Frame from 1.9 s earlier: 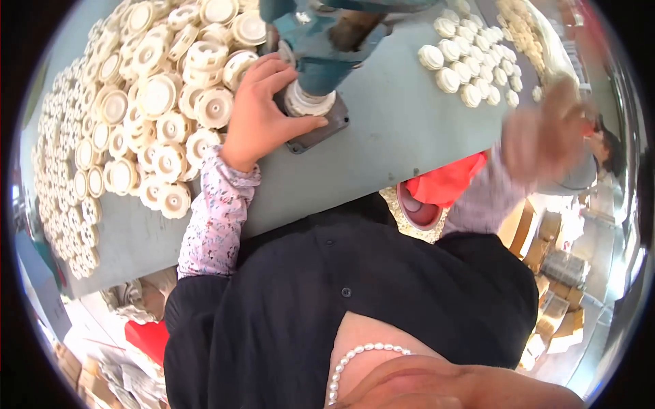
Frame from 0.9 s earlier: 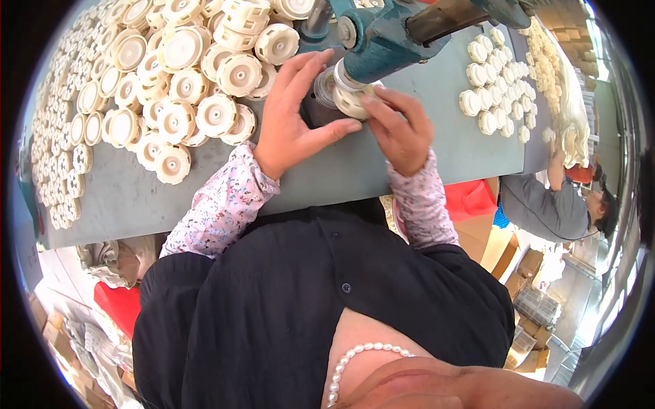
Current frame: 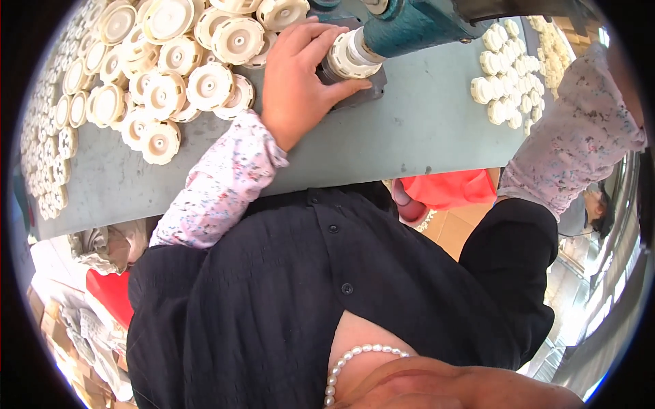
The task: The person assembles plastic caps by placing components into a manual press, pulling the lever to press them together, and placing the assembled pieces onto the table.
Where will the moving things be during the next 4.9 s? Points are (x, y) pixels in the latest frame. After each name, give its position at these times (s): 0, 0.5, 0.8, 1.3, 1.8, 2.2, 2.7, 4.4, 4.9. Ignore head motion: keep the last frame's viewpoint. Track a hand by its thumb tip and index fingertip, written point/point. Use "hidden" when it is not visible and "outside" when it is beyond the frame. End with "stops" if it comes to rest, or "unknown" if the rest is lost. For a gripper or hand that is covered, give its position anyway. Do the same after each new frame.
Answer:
metal press lever: hidden hidden hidden (559, 80) (535, 91) (534, 90) (524, 88) hidden hidden
left hand: (362, 85)/(355, 36) (369, 83)/(364, 30) (365, 83)/(361, 33) (360, 83)/(365, 34) (368, 85)/(373, 34) (374, 80)/(355, 36) (364, 84)/(360, 34) (375, 82)/(365, 26) (370, 81)/(365, 23)

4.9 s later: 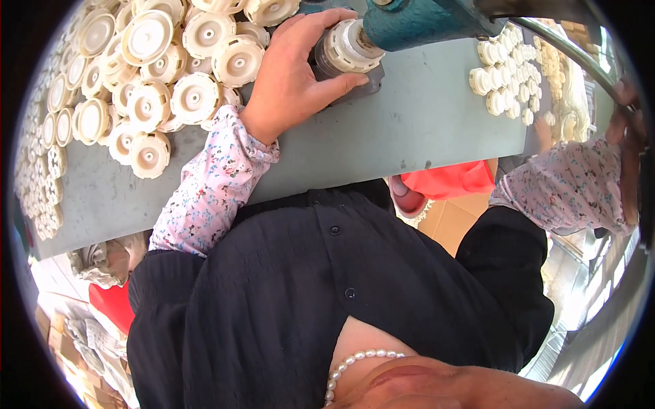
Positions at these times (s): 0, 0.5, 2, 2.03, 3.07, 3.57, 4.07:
left hand: (358, 78)/(351, 15) (369, 79)/(358, 21) (351, 80)/(353, 20) (351, 80)/(352, 20) (358, 84)/(360, 28) (353, 77)/(355, 22) (360, 81)/(363, 27)

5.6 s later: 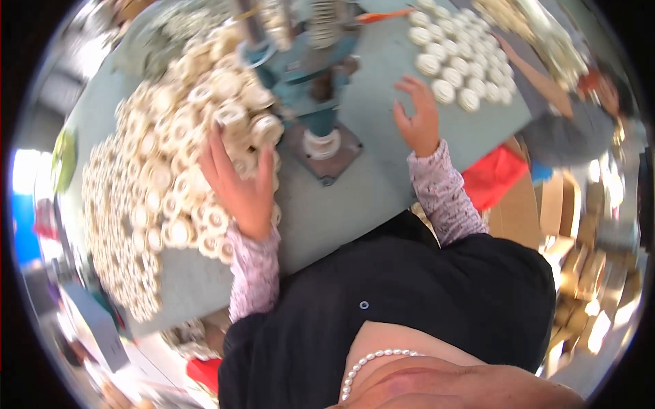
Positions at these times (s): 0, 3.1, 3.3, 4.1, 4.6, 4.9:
metal press lever: hidden (385, 136) (426, 120) (400, 38) outside hidden
cream plastic cap: (443, 91) (334, 145) (328, 149) hidden hidden hidden
cream plastic cap: hidden (415, 92) (415, 92) (352, 174) (329, 152) (319, 151)
left hand: (273, 148)/(219, 122) (333, 170)/(317, 131) (331, 172)/(312, 136) (343, 195)/(336, 178) (343, 172)/(313, 137) (334, 163)/(309, 132)
right hand: (400, 105)/(404, 83) (367, 193)/(385, 192) (474, 159)/(489, 171) (360, 186)/(352, 147) (352, 156)/(343, 150) (384, 111)/(377, 104)

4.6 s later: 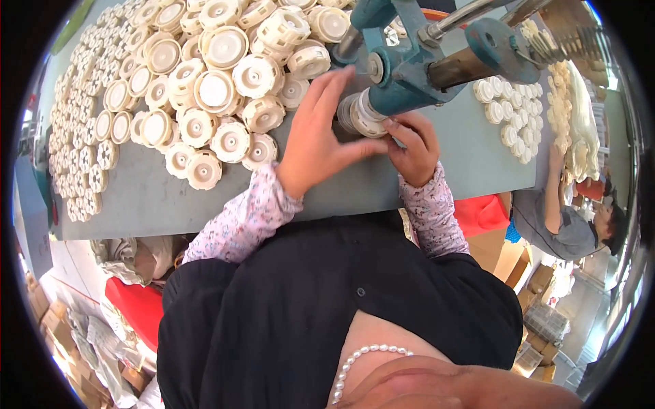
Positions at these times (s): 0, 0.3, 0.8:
cream plastic cap: (370, 115) (363, 107) (396, 103)
left hand: (375, 141)/(367, 90) (364, 128)/(359, 82) (376, 127)/(372, 80)
right hand: (384, 130)/(385, 120) (442, 107)/(443, 97) (576, 94)/(575, 89)

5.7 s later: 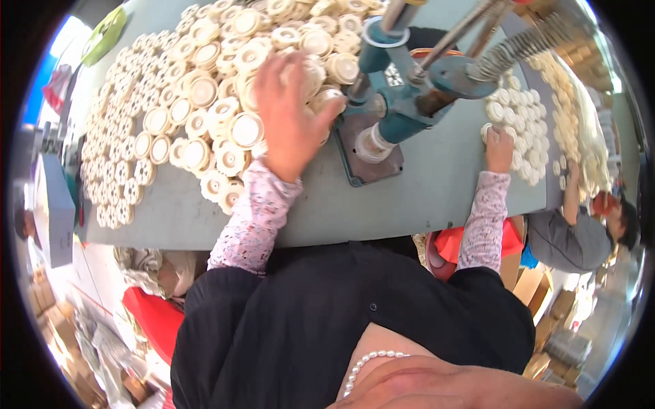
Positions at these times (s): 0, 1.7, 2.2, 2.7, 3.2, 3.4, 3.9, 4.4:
metal press lever: (489, 29) hidden hidden (499, 73) (462, 146) (461, 145) (445, 154) (436, 99)
cream plastic cap: (491, 133) (374, 140) (374, 139) (375, 141) (373, 140) (373, 140) (371, 140) (361, 126)
left hand: (337, 100)/(307, 56) (377, 157)/(370, 119) (370, 158)/(370, 117) (365, 156)/(377, 123) (375, 159)/(370, 119) (374, 158)/(367, 119) (374, 158)/(366, 114) (361, 144)/(358, 104)

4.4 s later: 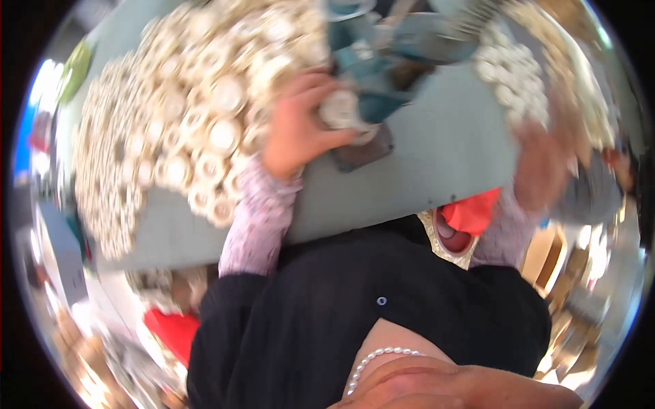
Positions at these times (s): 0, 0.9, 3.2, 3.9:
metal press lever: (425, 72) outside hidden hidden
cream plastic cap: hidden (481, 117) (416, 119) (403, 112)
left hand: (345, 130)/(334, 88) (375, 135)/(363, 105) (402, 134)/(411, 103) (402, 127)/(397, 88)
right hand: (524, 127)/(537, 99) (485, 104)/(493, 93) unknown

